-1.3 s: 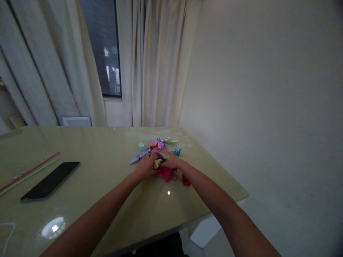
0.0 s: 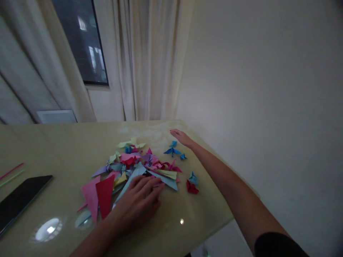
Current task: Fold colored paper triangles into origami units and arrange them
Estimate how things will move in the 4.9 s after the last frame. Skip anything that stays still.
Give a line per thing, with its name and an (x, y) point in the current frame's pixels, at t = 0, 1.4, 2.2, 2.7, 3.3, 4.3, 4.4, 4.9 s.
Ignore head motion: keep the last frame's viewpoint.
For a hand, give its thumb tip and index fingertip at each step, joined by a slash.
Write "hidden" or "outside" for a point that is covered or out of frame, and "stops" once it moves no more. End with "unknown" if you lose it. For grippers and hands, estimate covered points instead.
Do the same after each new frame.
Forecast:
pile of colored origami pieces: (129, 175) (95, 176) (88, 178) stops
small blue origami crane: (183, 156) hidden (149, 185) (147, 187) (171, 165) (164, 162) (165, 160) (166, 155)
bright blue origami crane: (172, 149) (139, 180) (142, 188) (139, 190) (143, 195) (139, 176) (140, 175) (144, 179)
light blue folded paper triangle: (133, 178) (84, 167) stops
left hand: (157, 200)/(165, 187) (137, 177)/(135, 169) (143, 180)/(147, 171) (139, 177)/(144, 170) (133, 178)/(139, 175) (140, 182)/(141, 180) (140, 181)/(140, 179) (137, 184)/(143, 182)
right hand: (170, 133)/(168, 133) (141, 174)/(140, 170) (151, 171)/(148, 173) (148, 175)/(150, 170) (171, 158)/(172, 158) (164, 168)/(164, 158) (165, 166)/(163, 158) (164, 164)/(163, 157)

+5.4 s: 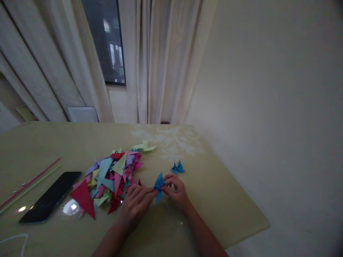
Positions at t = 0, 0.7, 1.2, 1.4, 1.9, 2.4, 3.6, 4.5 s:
bright blue origami crane: (159, 186) (172, 163) (181, 165) stops
red origami crane: (140, 183) (146, 184) (149, 185) (151, 186) (160, 197) (167, 190) stops
magenta origami crane: hidden hidden hidden hidden hidden (141, 185) (190, 160) (189, 163)
left hand: (148, 198)/(157, 193) (146, 193)/(148, 183) (141, 188)/(148, 182) (143, 187)/(149, 182) (151, 191)/(154, 185) (138, 193)/(142, 193) (133, 189)/(136, 185) (130, 181)/(132, 178)
right hand: (161, 186)/(162, 187) (172, 161)/(173, 163) (183, 165)/(183, 166) (183, 164)/(184, 161) (165, 201)/(162, 200) (171, 196)/(167, 194) (190, 161)/(191, 163) (177, 174)/(174, 172)

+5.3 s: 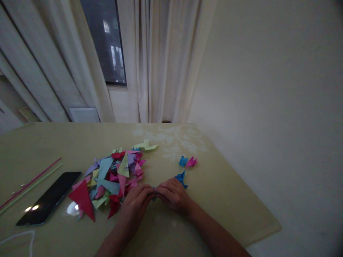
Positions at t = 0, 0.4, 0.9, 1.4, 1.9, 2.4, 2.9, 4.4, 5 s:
light blue origami crane: (154, 194) (183, 189) (200, 200) (199, 205) stops
pink origami crane: hidden hidden hidden (140, 173) (142, 176) (168, 186) (198, 170) (205, 182) (205, 182)
lavender origami crane: hidden hidden hidden hidden hidden hidden (130, 164) (212, 169) (207, 179)
light green folded paper triangle: (124, 166) (124, 166) (124, 166) hidden hidden hidden hidden (127, 175) (131, 187)
left hand: (151, 194)/(153, 193) (142, 186)/(140, 180) (135, 187)/(131, 182) (141, 192)/(142, 188) (143, 187)/(141, 184) (158, 188)/(163, 184) (142, 179)/(141, 168) (134, 182)/(130, 178) (131, 179)/(131, 180)
right hand: (158, 196)/(155, 189) (183, 172)/(180, 171) (195, 173)/(193, 173) (194, 177)/(192, 176) (194, 176)/(192, 173) (173, 187)/(170, 178) (204, 168)/(200, 163) (209, 169)/(207, 163) (203, 171)/(200, 165)

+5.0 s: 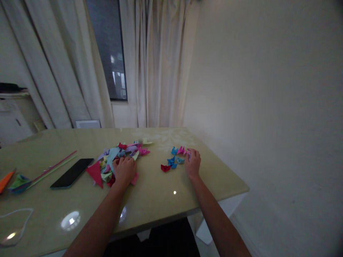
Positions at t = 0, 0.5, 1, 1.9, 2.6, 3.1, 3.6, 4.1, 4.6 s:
light green folded paper triangle: (135, 156) (169, 155) (182, 176) (177, 191) stops
pink folded paper triangle: (134, 178) (134, 178) (123, 161) (163, 168) (182, 177) (179, 184) stops
magenta origami crane: hidden hidden hidden hidden hidden hidden (158, 161) (193, 159) (184, 167)
left hand: (133, 160)/(133, 164) (158, 164)/(161, 164) (132, 163)/(133, 163) (158, 167)/(162, 164) (135, 163)/(132, 160) (132, 163)/(135, 156) (155, 168)/(160, 159) (132, 164)/(128, 161) (126, 162)/(123, 157)
right hand: (188, 153)/(187, 150) (169, 160)/(169, 164) (190, 180)/(187, 180) (164, 168)/(165, 169) (193, 175)/(193, 175) (195, 178)/(190, 179) (160, 160)/(159, 154) (196, 157)/(195, 159) (189, 167)/(186, 166)

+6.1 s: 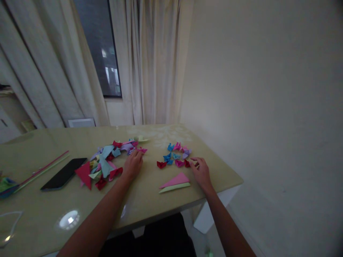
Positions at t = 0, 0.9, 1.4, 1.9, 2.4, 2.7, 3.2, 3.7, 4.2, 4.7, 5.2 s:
magenta origami crane: (142, 151) (160, 158) (194, 154) (192, 155) stops
lavender origami crane: (132, 153) (132, 153) (136, 156) (160, 159) (192, 151) (184, 157) (178, 162) (183, 153) stops
red origami crane: hidden hidden hidden hidden hidden hidden hidden (116, 155) (154, 160) (172, 165) (173, 166)
light blue origami crane: (116, 152) (116, 152) (116, 152) (116, 152) (116, 152) (116, 152) (116, 152) (116, 152) (116, 152) (122, 153) (153, 156)
left hand: (141, 158)/(144, 155) (153, 162)/(157, 159) (134, 156)/(137, 154) (154, 157)/(153, 153) (129, 156)/(127, 148) (119, 159)/(117, 156) (116, 157)/(116, 158) (117, 156)/(117, 153) (157, 163)/(154, 152) (128, 160)/(127, 158) (149, 159)/(149, 150)
right hand: (190, 161)/(190, 159) (162, 155)/(160, 156) (197, 153)/(198, 150) (172, 160)/(171, 157) (196, 152)/(195, 152) (188, 158)/(187, 159) (181, 162)/(180, 162) (183, 148)/(183, 149) (155, 161)/(151, 162) (176, 163)/(174, 164) (166, 160)/(165, 154)

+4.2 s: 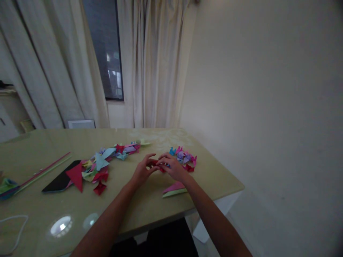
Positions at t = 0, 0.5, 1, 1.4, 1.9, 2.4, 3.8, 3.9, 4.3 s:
red origami crane: (157, 163) (174, 169) (175, 170) stops
light blue origami crane: (122, 156) (125, 155) (158, 159) (178, 156) (200, 161) (200, 161) hidden hidden (203, 161)
light blue folded paper triangle: (109, 152) (109, 152) (109, 152) (109, 152) (109, 152) (118, 148) (193, 170) (193, 172) (193, 173)
red origami crane: (100, 188) (100, 188) (100, 188) (100, 188) (100, 188) (100, 188) (101, 189) (101, 189) (133, 177)
left hand: (160, 166)/(157, 155) (130, 162)/(129, 161) (151, 162)/(152, 153) (143, 160)/(147, 154) (114, 162)/(110, 161) (115, 153)/(111, 149) unknown
right hand: (159, 164)/(155, 165) (178, 167)/(176, 168) (169, 163)/(168, 158) (180, 156)/(178, 154) (204, 161)/(203, 156) (203, 160)/(203, 155) (195, 165)/(196, 170) (195, 167)/(195, 172) (194, 171)/(194, 175)

